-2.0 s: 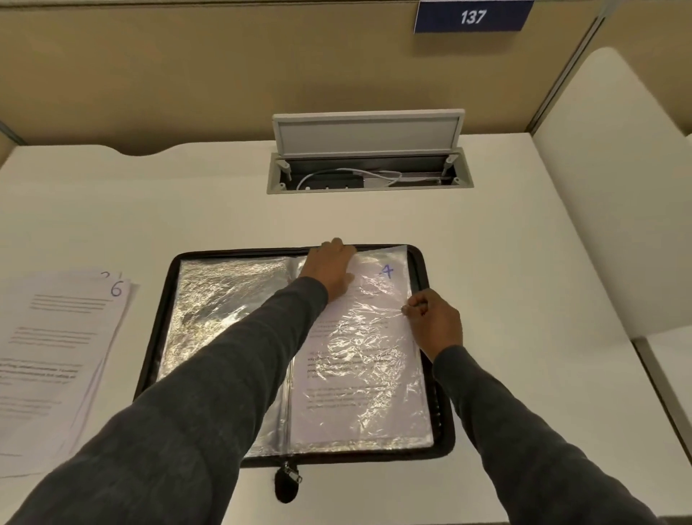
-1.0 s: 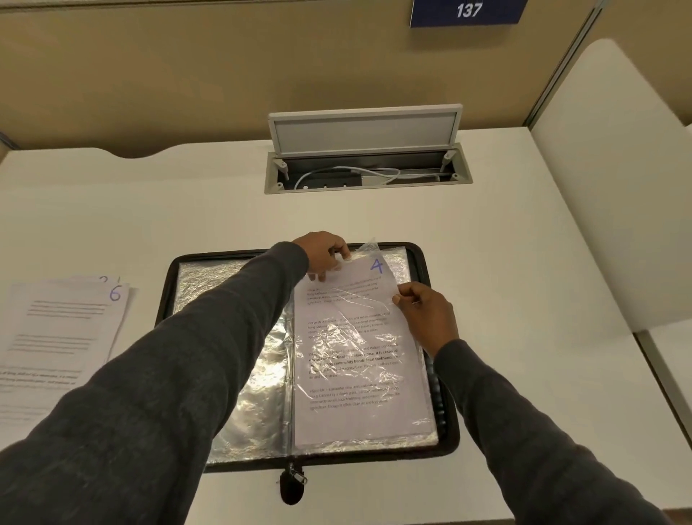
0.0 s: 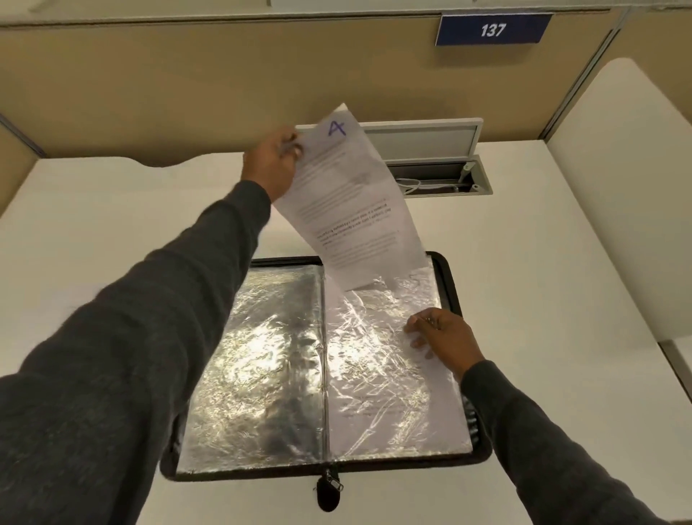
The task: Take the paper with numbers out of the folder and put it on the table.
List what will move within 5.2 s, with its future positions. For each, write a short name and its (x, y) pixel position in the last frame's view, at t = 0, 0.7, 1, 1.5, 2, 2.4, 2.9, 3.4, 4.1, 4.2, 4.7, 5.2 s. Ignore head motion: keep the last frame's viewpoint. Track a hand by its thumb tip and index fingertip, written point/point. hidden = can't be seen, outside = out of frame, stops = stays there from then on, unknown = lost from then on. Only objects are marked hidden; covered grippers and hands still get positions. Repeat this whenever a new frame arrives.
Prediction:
printed sheet numbered 4: (348, 206) (91, 269) (78, 364) (97, 382) (79, 369) stops
printed sheet numbered 5: hidden (387, 352) (387, 352) (387, 352) (387, 352) (387, 352) (387, 352) (391, 352) (391, 350) (390, 350) (392, 351) (376, 243)
clear plastic sleeve: (391, 359) (275, 353) (253, 363) (258, 355) stops
left hand: (293, 154)/(303, 153) (44, 188)/(52, 188) (72, 276)/(86, 269) (91, 296)/(112, 287) (257, 281)/(259, 264) (353, 295)/(352, 277) (380, 273)/(377, 263) (375, 254)/(374, 258) (381, 255)/(378, 254) (380, 255)/(375, 257) (395, 266)/(384, 281) (373, 198)/(356, 192)
right hand: (414, 319)/(410, 327) (232, 320)/(230, 335) (199, 361)/(216, 352) (275, 349)/(289, 324) (407, 339)/(437, 327) (430, 322)/(439, 319) (442, 319)/(440, 322) (429, 307)/(430, 310) (429, 306)/(430, 312) (429, 306)/(429, 313) (430, 306)/(431, 311) (426, 325)/(425, 334)

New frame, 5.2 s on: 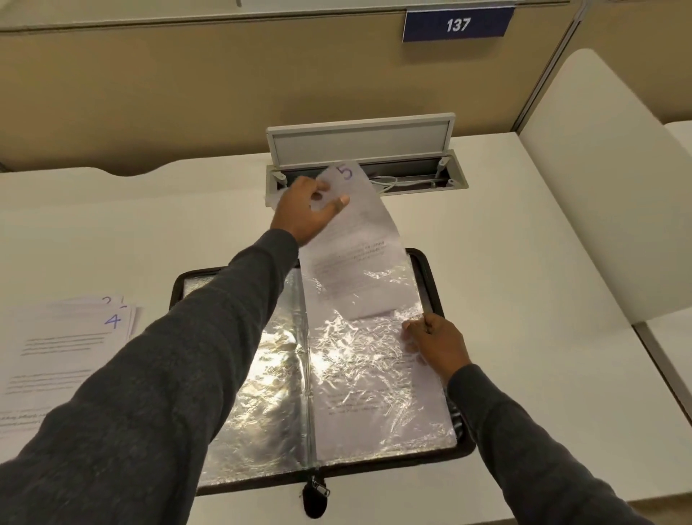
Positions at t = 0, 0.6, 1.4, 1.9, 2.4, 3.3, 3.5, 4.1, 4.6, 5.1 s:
printed sheet numbered 5: (351, 244) (130, 171) outside (30, 418) (51, 394) stops
clear plastic sleeve: (373, 357) (321, 357) (230, 381) (260, 394) stops
left hand: (345, 199)/(329, 193) (102, 72)/(96, 93) (77, 289)/(32, 302) (114, 326)/(85, 330) (227, 299)/(213, 293) (354, 283)/(349, 257) (356, 273)/(353, 267) (350, 258)/(348, 258) (356, 263)/(351, 265) (373, 267)/(358, 280)
right hand: (407, 323)/(406, 332) (306, 325)/(304, 334) (189, 405)/(196, 381) (248, 373)/(257, 347) (379, 341)/(410, 325) (420, 319)/(426, 319) (420, 315)/(427, 314) (409, 296)/(410, 294) stops

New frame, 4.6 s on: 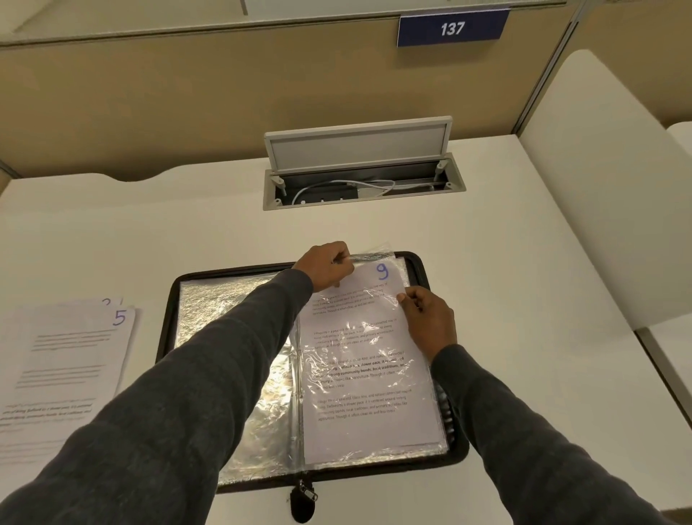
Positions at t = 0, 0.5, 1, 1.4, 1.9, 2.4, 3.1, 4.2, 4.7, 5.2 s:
printed sheet numbered 9: (365, 357) (365, 357) (361, 339) (350, 288) (314, 201) (119, 207) (53, 415) (50, 398) stops
clear plastic sleeve: (365, 354) (365, 354) (366, 355) (369, 357) (367, 364) (327, 360) (218, 383) (259, 402) stops
left hand: (349, 266)/(343, 268) (365, 270)/(350, 284) (363, 255)/(349, 272) (356, 222)/(339, 229) (282, 152)/(269, 154) (28, 77)/(44, 129) (81, 303)/(38, 323) (225, 303)/(208, 305) (335, 308)/(327, 294) (355, 274)/(353, 260)
right hand: (403, 294)/(398, 299) (400, 295)/(398, 298) (396, 296)/(392, 299) (396, 302)/(397, 308) (397, 320)/(391, 323) (319, 305)/(317, 317) (190, 334)/(191, 345) (373, 324)/(396, 309) (410, 319)/(413, 322) (411, 323)/(410, 327)

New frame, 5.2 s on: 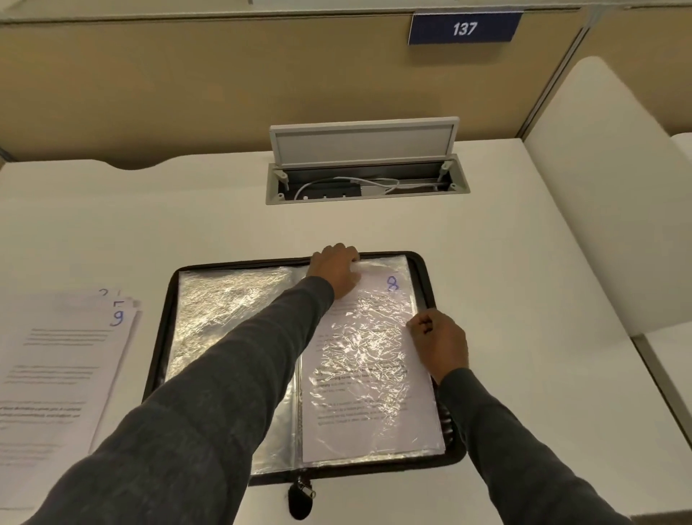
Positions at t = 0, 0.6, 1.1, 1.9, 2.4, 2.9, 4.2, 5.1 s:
printed sheet numbered 8: (365, 363) (363, 359) (367, 361) (367, 364) (367, 363) (367, 364) (348, 243) outside
clear plastic sleeve: (365, 357) (363, 354) (367, 356) (367, 358) (367, 357) (367, 358) (368, 359) (230, 376)
left hand: (359, 272)/(356, 258) (350, 263)/(353, 264) (354, 264)/(352, 266) (360, 267)/(356, 265) (364, 262)/(363, 256) (357, 266)/(358, 250) (332, 171)/(330, 199) outside
right hand: (413, 323)/(412, 327) (402, 280)/(411, 271) (396, 280)/(413, 262) (393, 281)/(393, 282) (392, 279)/(392, 280) (393, 278)/(393, 278) (397, 307)/(400, 313) (200, 328)/(202, 341)

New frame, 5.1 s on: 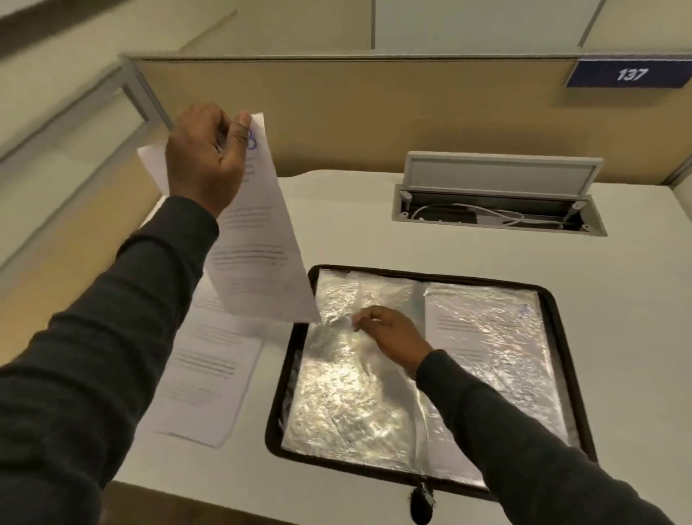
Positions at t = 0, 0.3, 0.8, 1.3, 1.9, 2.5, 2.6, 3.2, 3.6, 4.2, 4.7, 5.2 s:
printed sheet numbered 8: (247, 233) (199, 308) (221, 358) (223, 339) stops
printed sheet numbered 7: (492, 373) (492, 373) (492, 373) (492, 373) (492, 373) (500, 383) (499, 382) (499, 380) (498, 381) (501, 328) (497, 235) (332, 236)
clear plastic sleeve: (368, 368) (358, 367) (375, 389) stops
clear plastic sleeve: (492, 370) (492, 370) (492, 370) (492, 370) (492, 370) (503, 378) (502, 377) (506, 375) (507, 376) (512, 379) (509, 387) (489, 376)
left hand: (241, 114)/(234, 143) (246, 211)/(225, 228) (274, 289)/(253, 296) (383, 303)/(368, 302) (477, 313)/(466, 301) (486, 286)/(484, 287) (486, 284)/(484, 287) (487, 274)/(480, 294) (477, 291)/(486, 292) (484, 242)/(481, 247) (438, 176)/(444, 178) (301, 162)/(302, 166)
right hand: (357, 318)/(354, 330) (317, 342)/(319, 353) (412, 336)/(414, 333) (518, 367)/(549, 353) (552, 350)/(545, 350) (555, 346)/(556, 343) (552, 342)/(556, 335) (548, 338)/(545, 339) (550, 340)/(547, 342) (537, 345)/(541, 348) (532, 359)/(530, 363) (466, 329)/(462, 337)

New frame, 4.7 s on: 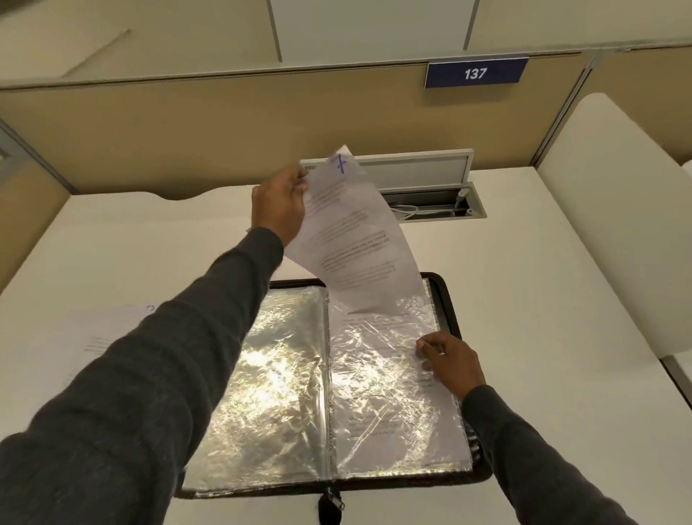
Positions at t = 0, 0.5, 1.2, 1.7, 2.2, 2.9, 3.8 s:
printed sheet numbered 7: (351, 236) (183, 261) (77, 414) (97, 398) stops
clear plastic sleeve: (391, 377) (354, 373) (214, 394) (216, 390) (220, 387) (279, 365) (279, 365)
left hand: (297, 186)/(306, 187) (146, 189)/(149, 192) (104, 322)/(117, 317) (175, 310)/(172, 303) (238, 288)/(247, 280) (327, 309)/(318, 283) (382, 287)/(381, 289)
right hand: (420, 344)/(419, 348) (349, 328)/(349, 337) (213, 374)/(220, 362) (219, 402)/(228, 378) (276, 390)/(296, 362) (426, 345)/(442, 332) (438, 334)/(433, 335)

